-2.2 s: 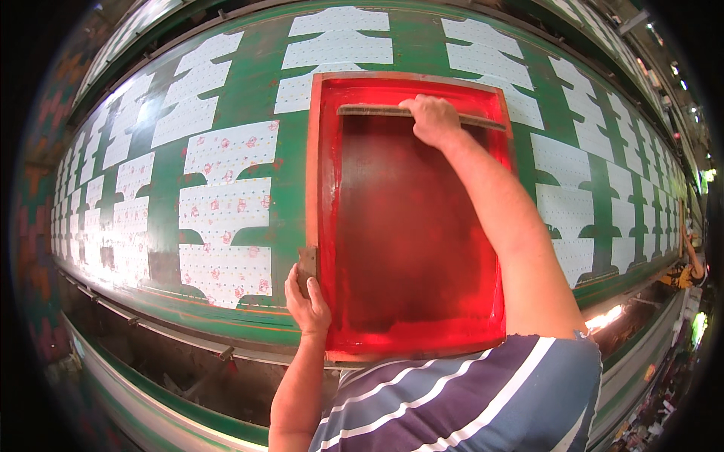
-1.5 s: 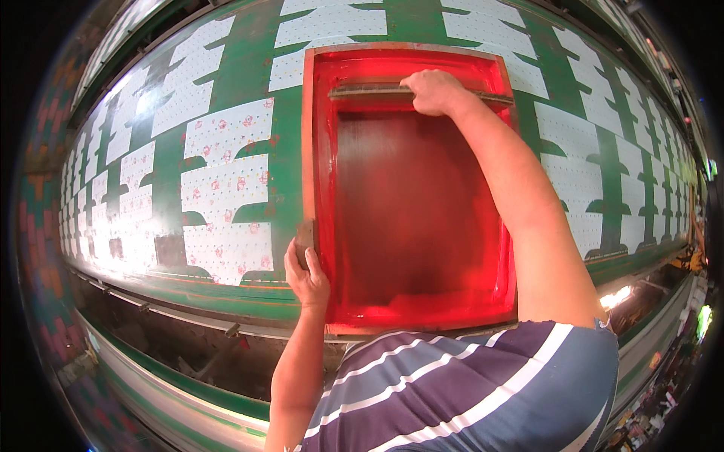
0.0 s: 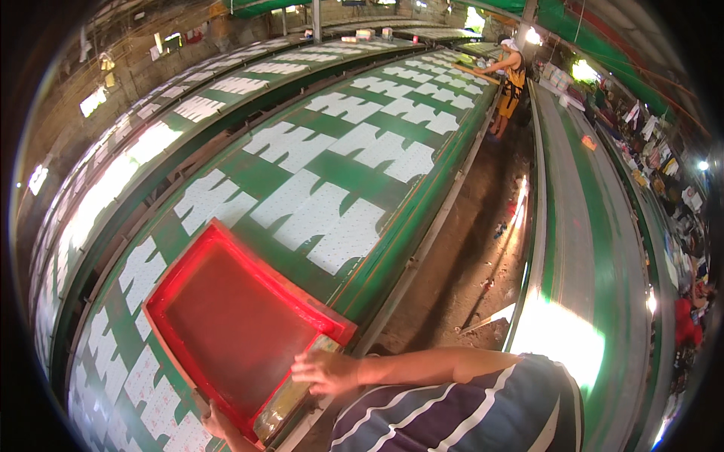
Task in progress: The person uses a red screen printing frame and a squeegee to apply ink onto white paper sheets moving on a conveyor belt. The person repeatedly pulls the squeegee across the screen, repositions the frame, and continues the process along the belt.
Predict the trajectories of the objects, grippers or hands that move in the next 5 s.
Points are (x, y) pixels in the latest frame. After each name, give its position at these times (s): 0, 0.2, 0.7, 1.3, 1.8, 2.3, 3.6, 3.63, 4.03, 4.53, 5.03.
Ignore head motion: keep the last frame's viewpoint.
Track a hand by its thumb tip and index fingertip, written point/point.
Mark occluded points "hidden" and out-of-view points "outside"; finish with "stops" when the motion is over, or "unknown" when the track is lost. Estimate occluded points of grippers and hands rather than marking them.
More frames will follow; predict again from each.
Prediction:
red screen printing frame: (235, 330) (237, 324) (232, 321) (233, 320) (258, 270) (310, 228) (324, 228) (325, 226) (323, 223) stops
wooden squeegee: (294, 391) (297, 385) (297, 385) (297, 385) (297, 385) (297, 385) (393, 256) (394, 256) (387, 249) (394, 249) (343, 222)
left hand: (211, 400)/(211, 410) (208, 400)/(209, 408) (212, 405)/(215, 413) (213, 404)/(212, 411) (228, 362)/(228, 371) (294, 309)/(290, 319) (309, 292)/(303, 308) (308, 292)/(303, 308) (300, 283)/(288, 299) (298, 280)/(284, 294) (302, 286)/(287, 297)
right hand: (315, 391)/(294, 376) (318, 331)/(308, 312) (315, 315)/(307, 291) (312, 302)/(299, 291) (344, 245)/(334, 239) (394, 206)/(388, 199) (416, 250)/(401, 253) (415, 249)/(400, 252) (389, 253)/(377, 257) (396, 257)/(383, 259) (345, 228)/(334, 233)

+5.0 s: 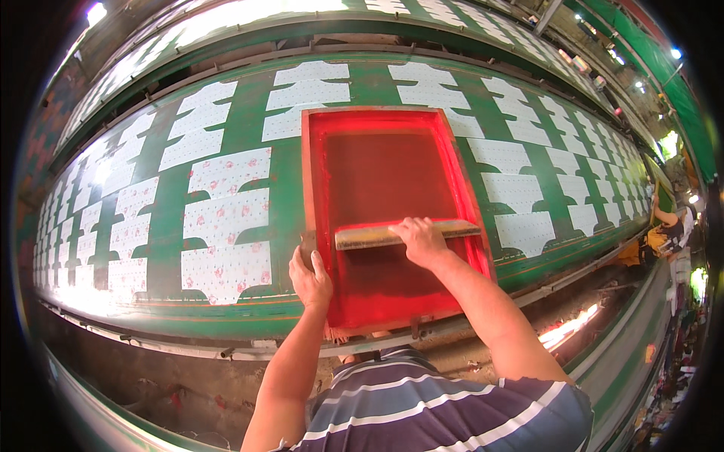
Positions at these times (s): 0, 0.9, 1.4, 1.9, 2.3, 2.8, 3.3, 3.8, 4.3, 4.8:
red screen printing frame: (390, 209) (386, 203) (388, 212) (394, 216) (395, 213) (386, 208) (397, 209) (405, 205) (475, 193) (508, 199)
wooden squeegee: (408, 233) (385, 120) (393, 158) (417, 273) (416, 308) (423, 311) stops
left hand: (315, 253)/(297, 246) (310, 266)/(294, 261) (307, 260)/(292, 258) (307, 248)/(291, 242) (317, 245)/(291, 238) (303, 247)/(287, 254) (298, 256)/(289, 262) (300, 257)/(293, 261) (392, 238)/(384, 241) (457, 238)/(444, 243)
right hand: (407, 235)/(394, 230) (385, 124)/(372, 122) (394, 161)/(381, 160) (415, 274)/(398, 270) (400, 326)/(400, 301) (454, 289)/(456, 275) (469, 256)/(477, 234) (484, 250)/(481, 238) (535, 231)/(533, 223) (557, 236)/(556, 228)

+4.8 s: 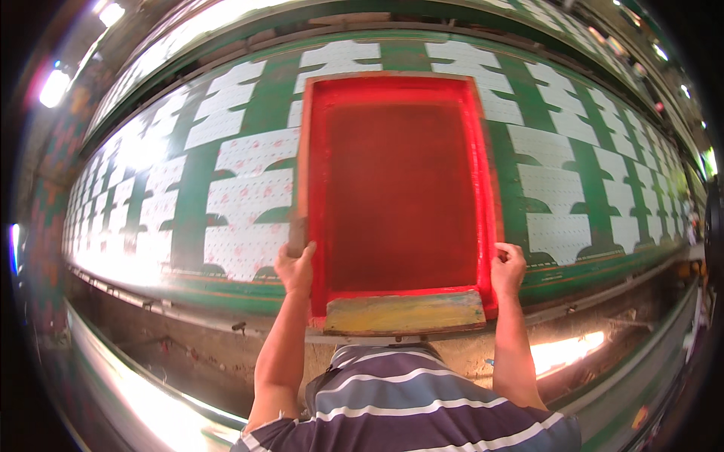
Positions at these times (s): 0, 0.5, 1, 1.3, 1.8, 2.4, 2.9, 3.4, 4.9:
red screen printing frame: (400, 198) (415, 195) (411, 201) (412, 201) (409, 207) (406, 204) (411, 197) (408, 193) (414, 203)
wooden squeegee: (405, 313) (405, 313) (405, 313) (421, 303) (426, 311) (430, 248) (418, 141) (419, 111) (409, 279)
left hand: (310, 243)/(300, 245) (326, 242)/(314, 244) (329, 241)/(314, 243) (323, 219)/(312, 222) (320, 201)/(321, 200) (316, 207)/(317, 204) (309, 214)/(308, 211) (308, 218)/(307, 215) (326, 231)/(309, 230)
right hand: (498, 257)/(497, 245) (508, 257)/(508, 245) (451, 318)/(444, 298) (440, 313)/(427, 301) (429, 320)/(415, 304) (424, 247)/(410, 235) (413, 138)/(399, 132) (409, 107)/(398, 104) (398, 332)/(404, 304)

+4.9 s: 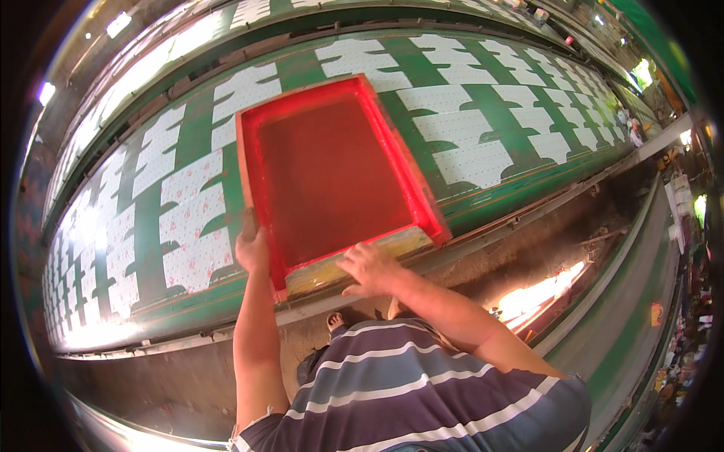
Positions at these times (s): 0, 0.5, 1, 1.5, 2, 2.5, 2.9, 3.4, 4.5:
red screen printing frame: (330, 181) (330, 175) (333, 178) (358, 154) (443, 136) (455, 135) (461, 136) (452, 141) (462, 137)
wooden squeegee: (360, 262) (439, 261) (439, 261) (439, 261) (439, 261) (439, 261) (439, 261) (458, 239) (464, 198)
left hand: (261, 227)/(248, 232) (251, 234)/(239, 244) (255, 240)/(248, 248) (272, 217)/(268, 225) (380, 187)/(371, 196) (403, 185)/(392, 194) (403, 187)/(390, 194) (408, 181)/(392, 193) (410, 175)/(394, 176)
right hand: (345, 292)/(342, 265) (422, 208)/(418, 190) (424, 201)/(420, 180) (451, 174)/(446, 161) (513, 165)/(510, 151) (524, 167)/(520, 155) (524, 166)/(522, 153) (517, 210)/(506, 201) (494, 182)/(482, 176)

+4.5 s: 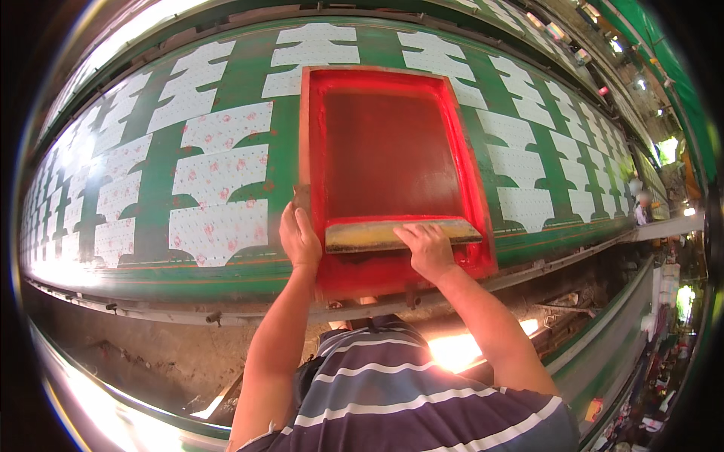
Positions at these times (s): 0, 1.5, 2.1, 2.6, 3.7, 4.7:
red screen printing frame: (391, 172) (389, 176) (393, 177) (395, 177) (397, 179) (494, 170)
wooden squeegee: (403, 234) (382, 123) (406, 227) (404, 262) (405, 282) (405, 282)
left hand: (298, 209)/(291, 202) (291, 221)/(280, 218) (295, 202)/(287, 201) (309, 201)/(280, 196) (291, 218)/(278, 220) (418, 201)/(408, 203)
right hand: (414, 241)/(399, 229) (400, 116)/(384, 115) (420, 232)/(401, 228) (423, 284)/(402, 268) (473, 236)/(478, 214) (544, 221)/(544, 212)

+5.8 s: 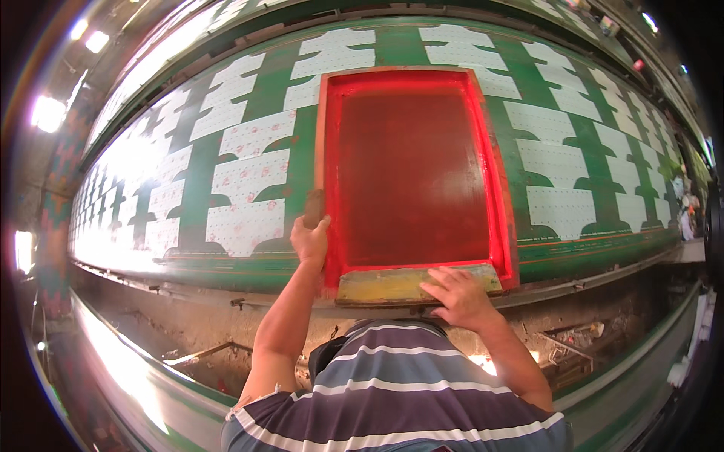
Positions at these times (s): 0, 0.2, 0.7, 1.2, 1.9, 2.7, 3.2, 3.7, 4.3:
wooden squeegee: (419, 284) (424, 272) (426, 277) (425, 241) (412, 101) (411, 108) (423, 211) (423, 272) (423, 278)
left hand: (327, 216)/(310, 217) (330, 211)/(313, 211) (325, 203)/(310, 194) (320, 208)/(307, 198) (312, 223)/(298, 213) (312, 219)/(301, 211) (315, 205)/(303, 198) (327, 199)/(309, 199) (316, 204)/(301, 211)
right hand: (437, 302)/(426, 285) (437, 281)/(419, 266) (427, 282)/(413, 271) (419, 243)/(406, 231) (408, 98)/(394, 95) (410, 106)/(396, 104) (419, 217)/(407, 212) (403, 293)/(403, 267) (497, 255)/(504, 238)

